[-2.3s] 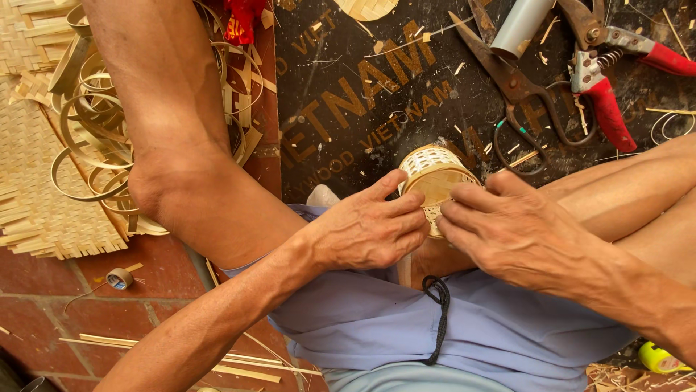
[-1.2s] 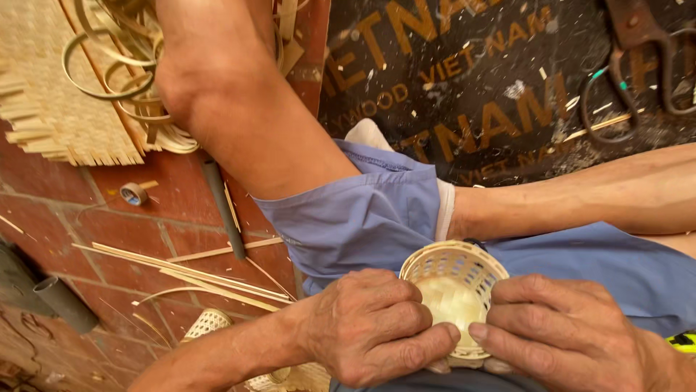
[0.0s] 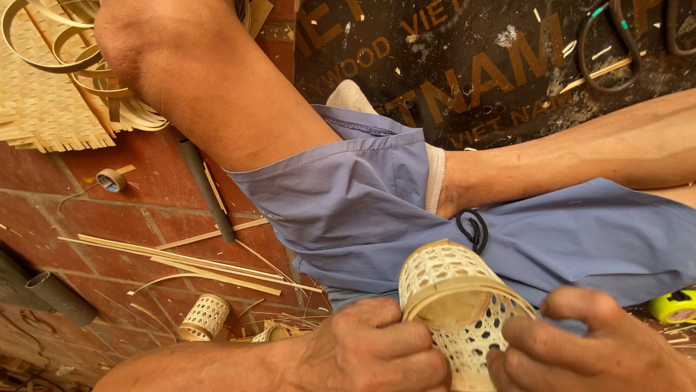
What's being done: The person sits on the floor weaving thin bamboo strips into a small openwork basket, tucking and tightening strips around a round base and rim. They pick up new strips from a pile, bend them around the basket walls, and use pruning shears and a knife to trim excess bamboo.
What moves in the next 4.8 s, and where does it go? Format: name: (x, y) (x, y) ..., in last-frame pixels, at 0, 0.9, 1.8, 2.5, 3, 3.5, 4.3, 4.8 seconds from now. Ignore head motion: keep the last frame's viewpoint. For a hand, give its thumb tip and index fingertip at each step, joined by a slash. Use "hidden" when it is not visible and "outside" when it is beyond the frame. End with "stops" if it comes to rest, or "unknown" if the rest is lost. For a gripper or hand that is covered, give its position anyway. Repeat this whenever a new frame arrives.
small openwork bamboo basket: (459, 310) (461, 304) (467, 329) (460, 309) (452, 304) (460, 305) (448, 296) (440, 291)
thin curved bamboo strip: (462, 283) (443, 269) (417, 272) (443, 270) (455, 264) (463, 270) (449, 286) (440, 278)
left hand: (413, 376)/(413, 375) (437, 370)/(446, 362) (432, 378)/(437, 369) (440, 384)/(454, 368) (444, 375)/(450, 356) (424, 377)/(430, 364) (415, 354)/(403, 357) (401, 342)/(398, 347)
right hand: (519, 373)/(502, 362) (501, 288)/(506, 264) (477, 339)/(458, 309) (494, 290)/(489, 259) (489, 374)/(489, 356) (498, 368)/(491, 360) (472, 343)/(489, 344) (463, 337)/(485, 337)

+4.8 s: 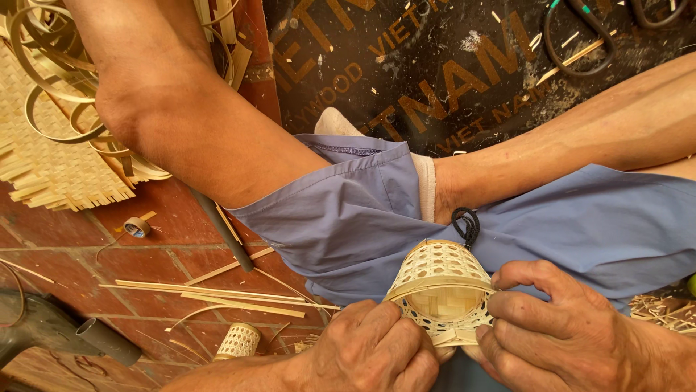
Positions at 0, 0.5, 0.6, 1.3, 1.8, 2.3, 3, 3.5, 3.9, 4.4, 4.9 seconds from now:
small openwork bamboo basket: (442, 294) (442, 296) (441, 297) (437, 293) (442, 294) (448, 294) (453, 296) (453, 293) (453, 297) (461, 292) (456, 290)
thin curved bamboo strip: (440, 281) (442, 281) (440, 279) (433, 266) (440, 277) (447, 269) (453, 273) (453, 270) (460, 265) (464, 249) (505, 221)
left hand: (411, 351)/(406, 355) (416, 357)/(409, 360) (419, 361)/(412, 362) (422, 365)/(408, 359) (413, 359)/(407, 360) (438, 359)/(414, 351) (443, 363)/(418, 354) (444, 374)/(423, 353) (422, 348)/(406, 325) (426, 342)/(407, 316) (436, 358)/(426, 323)
right hand: (469, 340)/(490, 337) (474, 352)/(485, 337) (484, 356)/(479, 335) (498, 361)/(475, 329) (472, 337)/(471, 324) (483, 346)/(471, 318) (478, 348)/(474, 328) (490, 364)/(477, 341) (501, 373)/(504, 360) (494, 363)/(487, 340) (495, 354)/(470, 325)

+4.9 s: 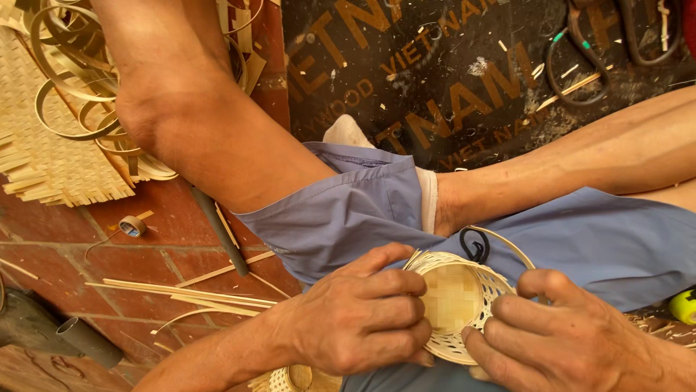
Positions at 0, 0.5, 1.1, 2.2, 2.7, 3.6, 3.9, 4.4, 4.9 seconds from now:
small openwork bamboo basket: (457, 305) (455, 101) (443, 97) (446, 96) (452, 92) (454, 81) (448, 63) stops
thin curved bamboo strip: (506, 242) (525, 50) (472, 192) hidden hidden hidden hidden hidden hidden
curved bamboo strip: hidden hidden hidden hidden hidden (484, 82) outside outside outside
coiled bamboo ring: hidden hidden hidden hidden hidden hidden hidden (69, 37) outside
left hand: (436, 370)/(428, 336) (403, 92)/(412, 77) (400, 154)/(412, 125) (410, 121)/(398, 89) (417, 120)/(408, 85) (425, 134)/(423, 74) (435, 136)/(396, 70) (26, 17)/(48, 28) outside
right hand: (491, 368)/(469, 339) (446, 169)/(433, 132) (530, 135)/(535, 110) outside (495, 105)/(502, 80) (471, 147)/(474, 134) (649, 40)/(676, 9) outside outside

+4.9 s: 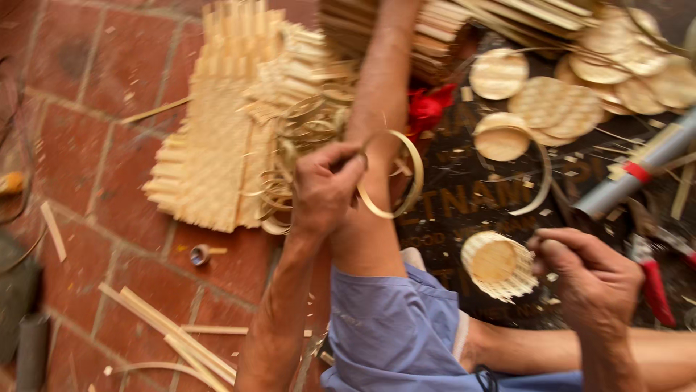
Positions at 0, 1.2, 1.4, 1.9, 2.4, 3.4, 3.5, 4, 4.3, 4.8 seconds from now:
small openwork bamboo basket: (499, 265) (499, 265) (502, 277) (499, 280) (504, 278) (504, 287) (504, 286) (491, 283) (490, 284) (488, 293)
curved bamboo strip: (545, 161) (568, 191) stops
coiled bamboo ring: (391, 174) (508, 312) (501, 294) (498, 282) (503, 278) (503, 287) (503, 286) (490, 285) (488, 286) (473, 275)
left hand: (358, 159)/(362, 148) (486, 304)/(485, 276) (476, 288)/(473, 263) (476, 272)/(473, 258) (490, 263)/(485, 254) (492, 252)/(508, 255) (491, 251)/(505, 252) (465, 293)/(459, 268) (476, 308)/(470, 276) (469, 304)/(470, 282)
right hand: (556, 245)/(548, 237) (534, 305)/(541, 286) (532, 289)/(539, 275) (525, 273)/(534, 266) (532, 269)/(536, 264) (529, 274)/(529, 267) (528, 274)/(526, 265) (521, 302)/(527, 290) (520, 302)/(524, 290) (492, 322)/(502, 268)

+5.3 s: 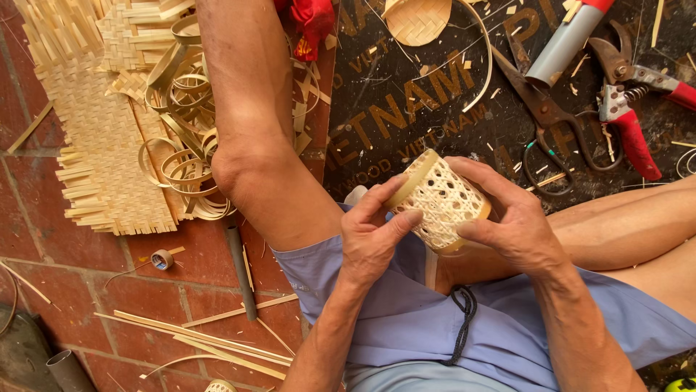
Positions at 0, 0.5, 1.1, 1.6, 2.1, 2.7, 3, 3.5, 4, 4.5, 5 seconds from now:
small openwork bamboo basket: (439, 203) (440, 200) (433, 178) (432, 187) (432, 190) (437, 185) (445, 159) (454, 161) (459, 161) (462, 158) (456, 165)
coiled bamboo ring: (412, 181) (410, 183) (395, 176) (399, 180) (401, 184) (407, 179) (445, 159) (454, 163) (459, 164) (462, 161) (455, 167)
left hand: (420, 219)/(409, 180) (431, 213)/(418, 205) (427, 202)/(427, 188) (429, 196)/(437, 189) (432, 207)/(439, 198) (432, 210)/(441, 189) (437, 197)/(451, 184) (419, 168)/(412, 139) (423, 164)/(421, 140) (424, 160)/(425, 145) (429, 178)/(410, 144)
right hand: (450, 230)/(452, 167) (457, 236)/(455, 172) (465, 216)/(466, 206) (463, 214)/(463, 184) (463, 217)/(465, 208) (475, 206)/(470, 196) (498, 195)/(513, 172) (460, 208)/(465, 179) (454, 211)/(462, 176) (464, 204)/(462, 186) (488, 156)/(490, 148)

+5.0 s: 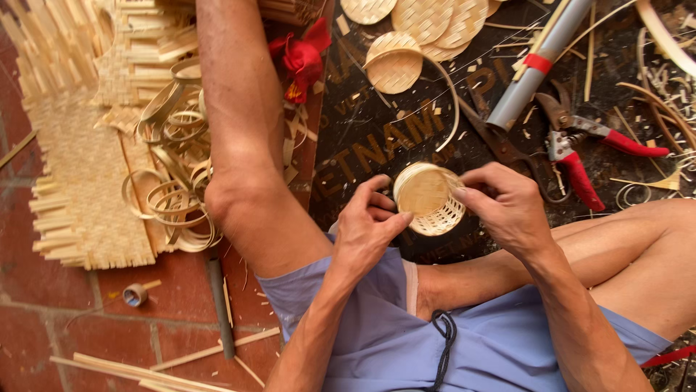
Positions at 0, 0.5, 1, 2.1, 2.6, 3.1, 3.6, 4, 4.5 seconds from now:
small openwork bamboo basket: (430, 198) (430, 226) (431, 226) (425, 233) (425, 233) (428, 233) (430, 229) stops
coiled bamboo ring: (430, 200) (430, 226) (431, 223) (425, 231) (425, 232) (428, 232) (430, 229) (435, 230) (435, 231)
left hand: (407, 210)/(389, 179) (414, 201)/(421, 168) (417, 200)/(418, 194) (412, 205)/(413, 204) (415, 201)/(421, 197) (415, 199)/(414, 202) (420, 200)/(419, 199) (427, 199)/(420, 203) (426, 207)/(419, 179)
right hand: (457, 191)/(459, 184) (448, 214)/(469, 168) (442, 206)/(440, 169) (431, 204)/(437, 193) (430, 206)/(438, 189) (429, 207)/(437, 181) (441, 207)/(445, 198) (441, 206)/(441, 200) (466, 232)/(468, 220)

